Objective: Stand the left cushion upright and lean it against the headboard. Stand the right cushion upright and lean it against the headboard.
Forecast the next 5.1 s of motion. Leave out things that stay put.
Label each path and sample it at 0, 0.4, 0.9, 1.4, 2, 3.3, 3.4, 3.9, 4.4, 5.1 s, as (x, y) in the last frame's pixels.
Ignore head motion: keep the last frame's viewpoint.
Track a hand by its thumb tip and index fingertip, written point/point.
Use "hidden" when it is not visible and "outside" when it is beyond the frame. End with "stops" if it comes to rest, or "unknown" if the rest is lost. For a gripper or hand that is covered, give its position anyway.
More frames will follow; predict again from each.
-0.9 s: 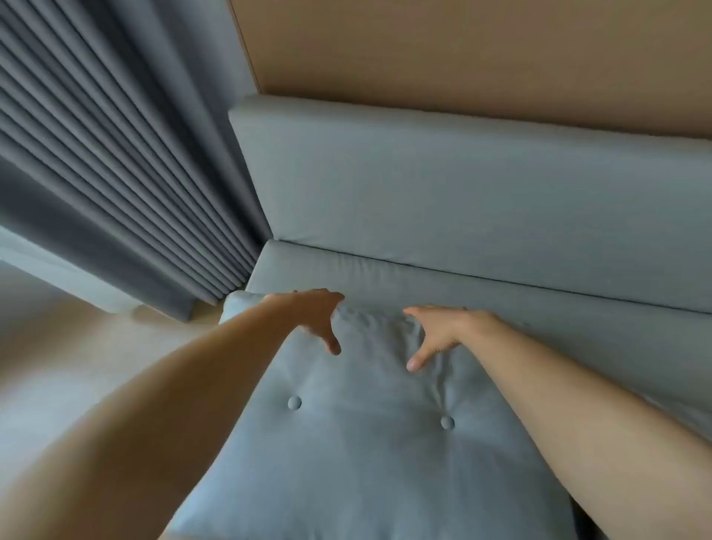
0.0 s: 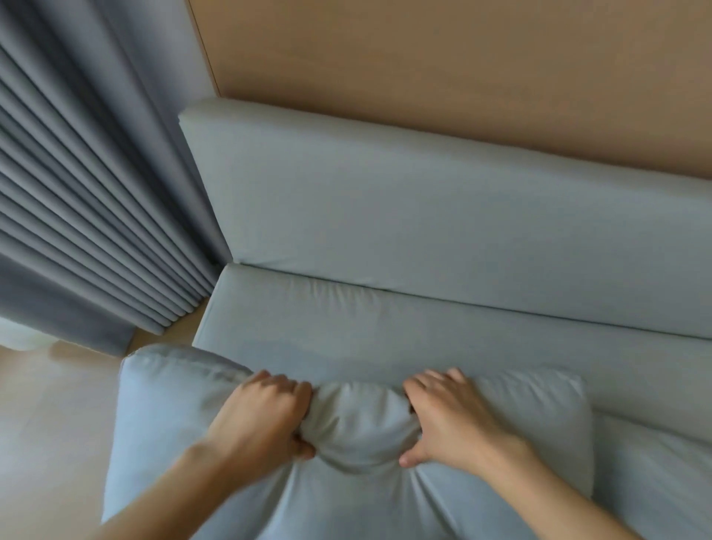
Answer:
gray buttoned cushion: (350, 479) (376, 321) (365, 277) (348, 261) stops
gray buttoned cushion: (656, 484) (656, 484) (656, 484) (656, 484) (656, 484) outside outside outside outside outside
left hand: (300, 480)/(291, 424) (281, 284)/(293, 270) (326, 263)/(317, 183) (431, 288)/(411, 181) outside outside outside outside outside outside
right hand: (402, 474)/(414, 415) (454, 335)/(474, 279) (394, 278)/(420, 202) (452, 302)/(499, 203) outside outside outside outside outside outside

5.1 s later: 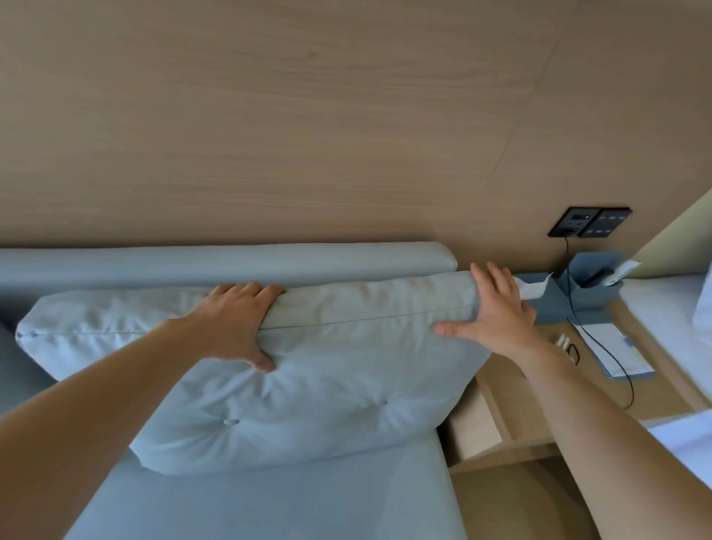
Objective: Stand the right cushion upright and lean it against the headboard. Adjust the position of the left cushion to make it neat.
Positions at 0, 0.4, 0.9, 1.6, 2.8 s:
gray buttoned cushion: (17, 379) (17, 379) (17, 379) (17, 379) (43, 397)
gray buttoned cushion: (295, 373) (293, 372) (269, 378) (176, 383) (176, 383)
left hand: (277, 370)/(284, 291) (268, 364)/(276, 292) (237, 363)/(249, 288) outside outside
right hand: (433, 322)/(475, 265) (468, 277)/(484, 286) (439, 282)/(463, 292) outside outside

